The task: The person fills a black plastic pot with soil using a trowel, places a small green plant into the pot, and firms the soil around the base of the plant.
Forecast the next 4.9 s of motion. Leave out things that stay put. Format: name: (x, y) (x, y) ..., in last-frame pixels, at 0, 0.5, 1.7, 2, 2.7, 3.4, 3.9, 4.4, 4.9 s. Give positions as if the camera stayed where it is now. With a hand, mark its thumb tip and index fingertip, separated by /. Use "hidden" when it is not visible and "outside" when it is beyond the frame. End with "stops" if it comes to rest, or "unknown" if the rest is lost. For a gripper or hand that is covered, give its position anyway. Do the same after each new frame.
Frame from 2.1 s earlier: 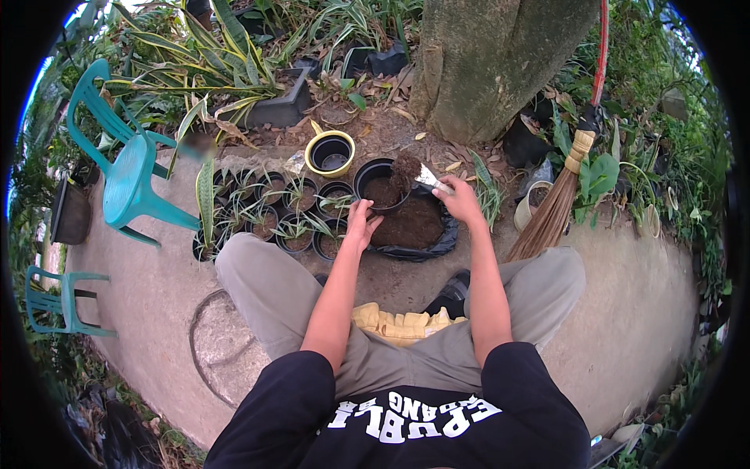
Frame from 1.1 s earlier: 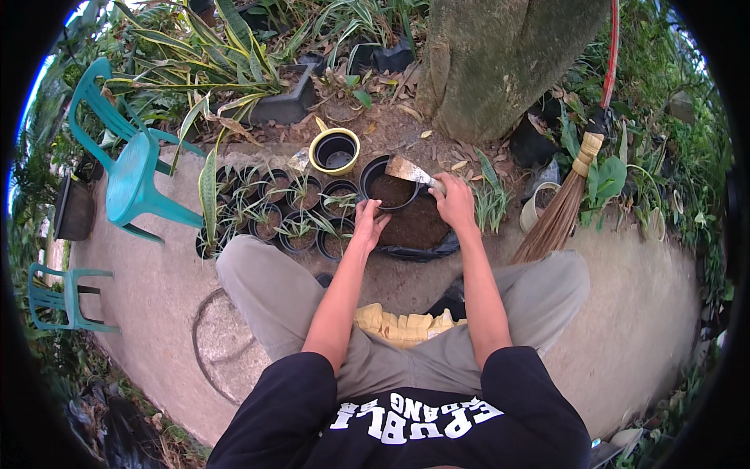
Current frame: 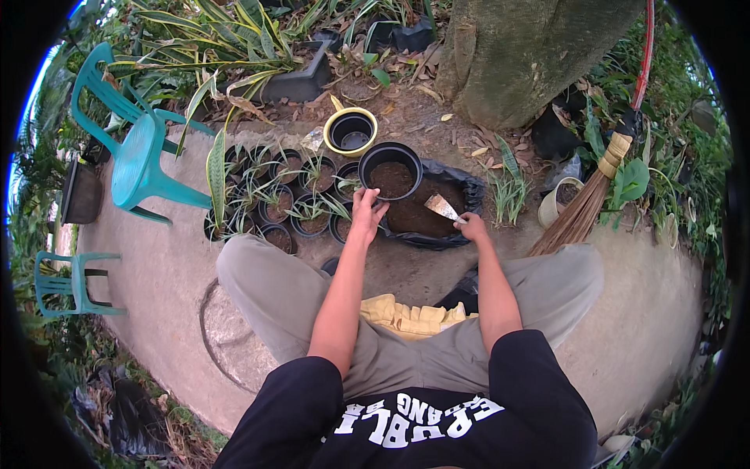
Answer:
black plastic pot: (390, 172) (379, 178) (387, 169) (376, 171) (406, 174) (416, 177) (417, 180) (406, 176) (403, 174)
flat metal trowel: (445, 210) (421, 212) (447, 182) (453, 159) (443, 161) (444, 171) (443, 166) (445, 163) (451, 201)
left hand: (376, 189)/(370, 187) (364, 196)/(357, 191) (372, 186)/(369, 184) (366, 187)/(364, 187) (394, 192)/(387, 190) (405, 195)/(398, 194) (405, 198)/(398, 196) (398, 195)/(391, 194) (390, 192)/(386, 191)
right hand: (454, 224)/(460, 218) (428, 223)/(434, 217) (455, 197)/(462, 188) (462, 177)/(469, 165) (452, 180)/(457, 169) (453, 188)/(460, 176) (457, 186)/(463, 174) (459, 187)/(467, 176) (458, 220)/(464, 215)

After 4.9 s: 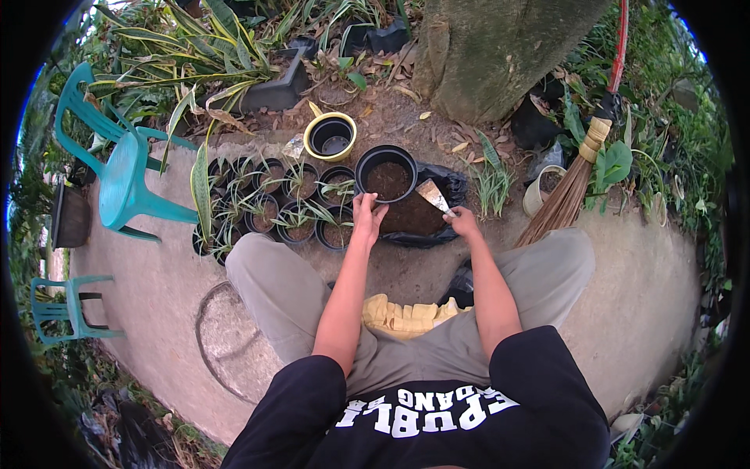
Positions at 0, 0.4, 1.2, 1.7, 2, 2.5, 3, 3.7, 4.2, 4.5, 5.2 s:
black plastic pot: (386, 175) (380, 175) (366, 177) (370, 174) (373, 170) (380, 169) (393, 174) (401, 176) (391, 174) (378, 172) (368, 174)
flat metal trowel: (436, 198) (441, 228) (408, 211) (410, 203) (423, 195) (449, 165) (429, 158) (418, 160) (439, 158) (447, 186) (442, 210)
left hand: (373, 193)/(370, 193) (368, 194)/(364, 193) (354, 199)/(352, 199) (359, 196)/(355, 194) (363, 189)/(359, 190) (369, 186)/(366, 187) (383, 191)/(377, 191) (391, 194)/(386, 195) (382, 193)/(377, 193) (368, 193)/(364, 192) (358, 196)/(354, 196)
right hand: (443, 216)/(450, 211) (454, 239)/(458, 232) (415, 222)/(419, 215) (417, 216)/(422, 210) (433, 208)/(437, 199) (459, 183)/(464, 172) (443, 176)/(448, 164) (439, 178)/(442, 165) (451, 179)/(457, 169) (458, 203)/(462, 196) (452, 221)/(457, 214)

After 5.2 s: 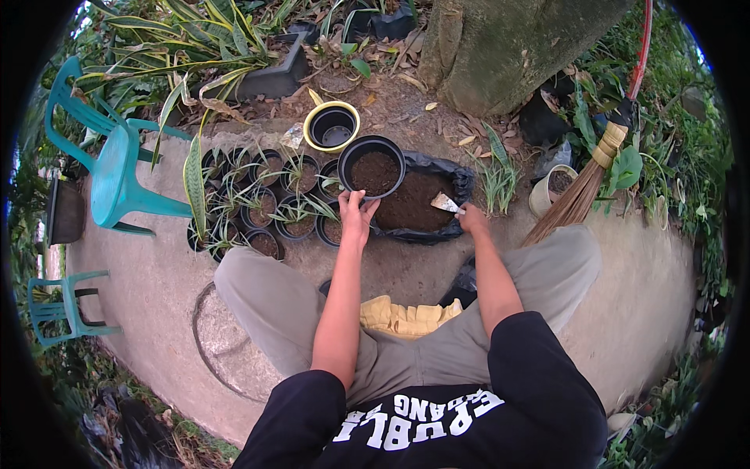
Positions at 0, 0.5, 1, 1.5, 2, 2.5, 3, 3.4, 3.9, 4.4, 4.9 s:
black plastic pot: (371, 168) (361, 168) (363, 168) (373, 164) (374, 156) (399, 171) (399, 168) (399, 167) (398, 164) (393, 169) (377, 170)
flat metal trowel: (446, 204) (433, 202) (414, 198) (418, 195) (453, 166) (433, 158) (425, 153) (424, 153) (428, 156) (439, 157) (447, 213)
left hand: (361, 190)/(356, 190) (352, 194)/(348, 194) (355, 190)/(350, 190) (364, 185)/(358, 185) (367, 177)/(364, 178) (388, 191)/(382, 190) (391, 188)/(385, 186) (390, 186)/(382, 184) (388, 184)/(382, 183) (381, 189)/(375, 188) (366, 190)/(360, 189)
right hand: (457, 216)/(461, 208) (441, 215)/(446, 208) (422, 209)/(428, 202) (425, 207)/(431, 200) (463, 182)/(469, 173) (446, 175)/(450, 166) (442, 172)/(447, 160) (446, 171)/(450, 159) (447, 175)/(452, 163) (454, 176)/(459, 166) (460, 225)/(465, 218)

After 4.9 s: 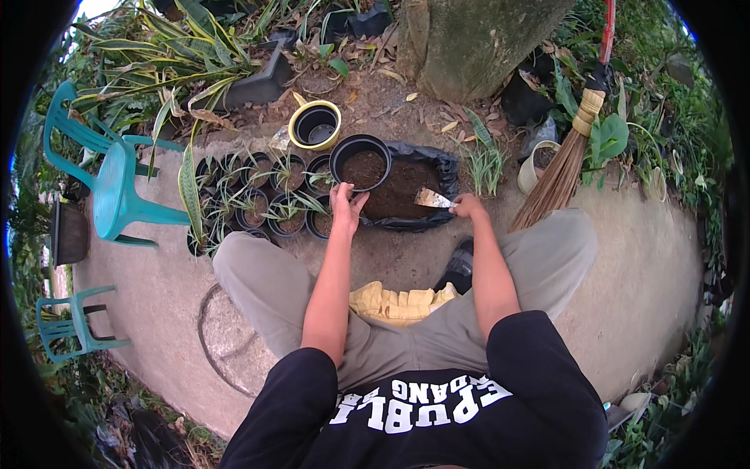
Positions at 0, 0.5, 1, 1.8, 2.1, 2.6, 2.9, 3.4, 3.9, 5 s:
black plastic pot: (360, 163) (354, 163) (349, 164) (365, 160) (358, 158) (379, 169) (378, 163) (388, 167) (391, 167) (359, 164)
flat metal trowel: (436, 200) (425, 204) (396, 198) (411, 191) (426, 171) (422, 151) (413, 149) (412, 152) (406, 149) (425, 175)
left hand: (350, 183)/(346, 183) (345, 184)/(341, 182) (340, 186)/(337, 185) (356, 182)/(351, 180) (354, 182)/(356, 178) (371, 189)/(373, 189) (370, 183)/(367, 184) (377, 184)/(372, 184) (381, 185)/(375, 186) (350, 186)/(345, 184)
right hand: (450, 211)/(454, 204) (438, 215)/(442, 208) (406, 209)/(411, 202) (418, 202)/(423, 195) (436, 185)/(441, 176) (434, 166)/(439, 156) (424, 166)/(430, 155) (426, 168)/(431, 156) (426, 164)/(429, 152) (437, 192)/(441, 185)

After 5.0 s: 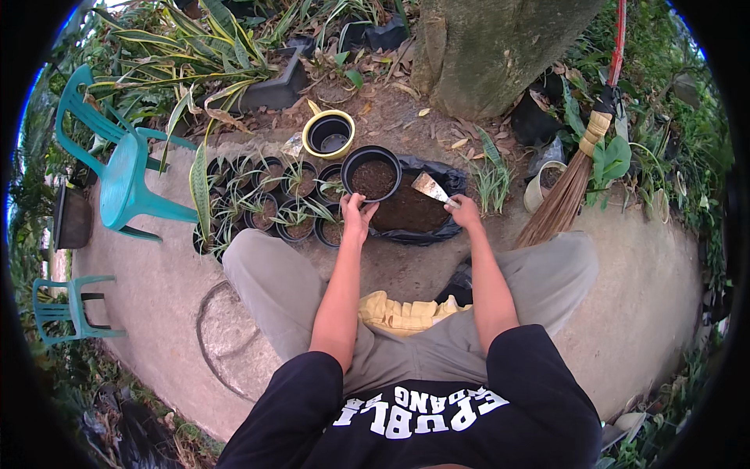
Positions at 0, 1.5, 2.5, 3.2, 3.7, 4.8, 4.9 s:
black plastic pot: (371, 175) (357, 172) (382, 176) (392, 179) (401, 182) (380, 176) (371, 173)
flat metal trowel: (435, 190) (415, 197) (423, 159) (417, 162) (417, 163) (440, 169) (437, 182)
left hand: (361, 196)/(356, 194) (348, 196)/(345, 193) (374, 197)/(377, 196) (379, 196)/(384, 192) (388, 199)/(384, 197) (372, 197)/(374, 194) (364, 196)/(367, 191)
right hand: (445, 207)/(450, 200) (423, 209)/(427, 202) (436, 175)/(443, 164) (433, 180)/(437, 168) (438, 180)/(441, 167) (451, 189)/(456, 181) (449, 201)/(454, 194)

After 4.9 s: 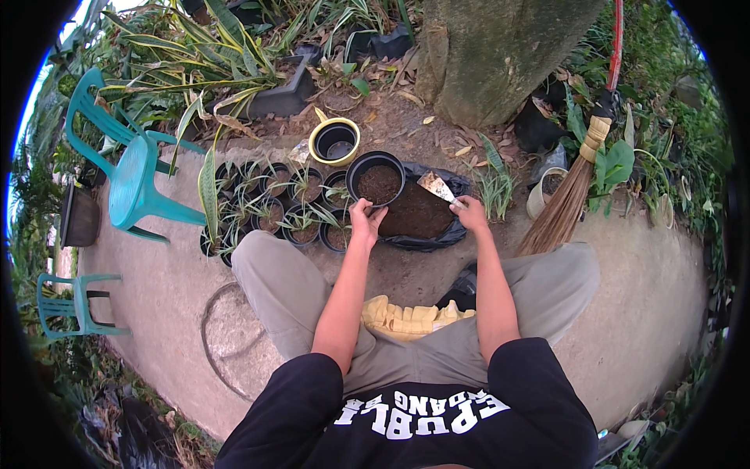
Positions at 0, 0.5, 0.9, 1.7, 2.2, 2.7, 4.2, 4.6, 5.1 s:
black plastic pot: (376, 179) (353, 178) (356, 178) (354, 181) (353, 180) (370, 178) (390, 183) (397, 181) (406, 188)
flat metal trowel: (441, 189) (456, 233) (457, 223) (428, 204) (411, 208) (430, 198) (422, 171) (429, 169) (422, 167)
left hand: (369, 201)/(372, 198) (348, 200)/(348, 196) (350, 200)/(347, 198) (348, 205)/(344, 203) (347, 204)/(342, 203) (362, 201)/(356, 198) (385, 205)/(380, 202) (395, 205)/(388, 202) (393, 205)/(387, 203)
right hand: (453, 207)/(457, 201) (468, 243)/(477, 237) (468, 235)/(475, 232) (435, 215)/(441, 211) (415, 218)/(420, 213) (440, 211)/(444, 205) (437, 187)/(442, 174) (444, 186)/(450, 173) (443, 185)/(447, 171)

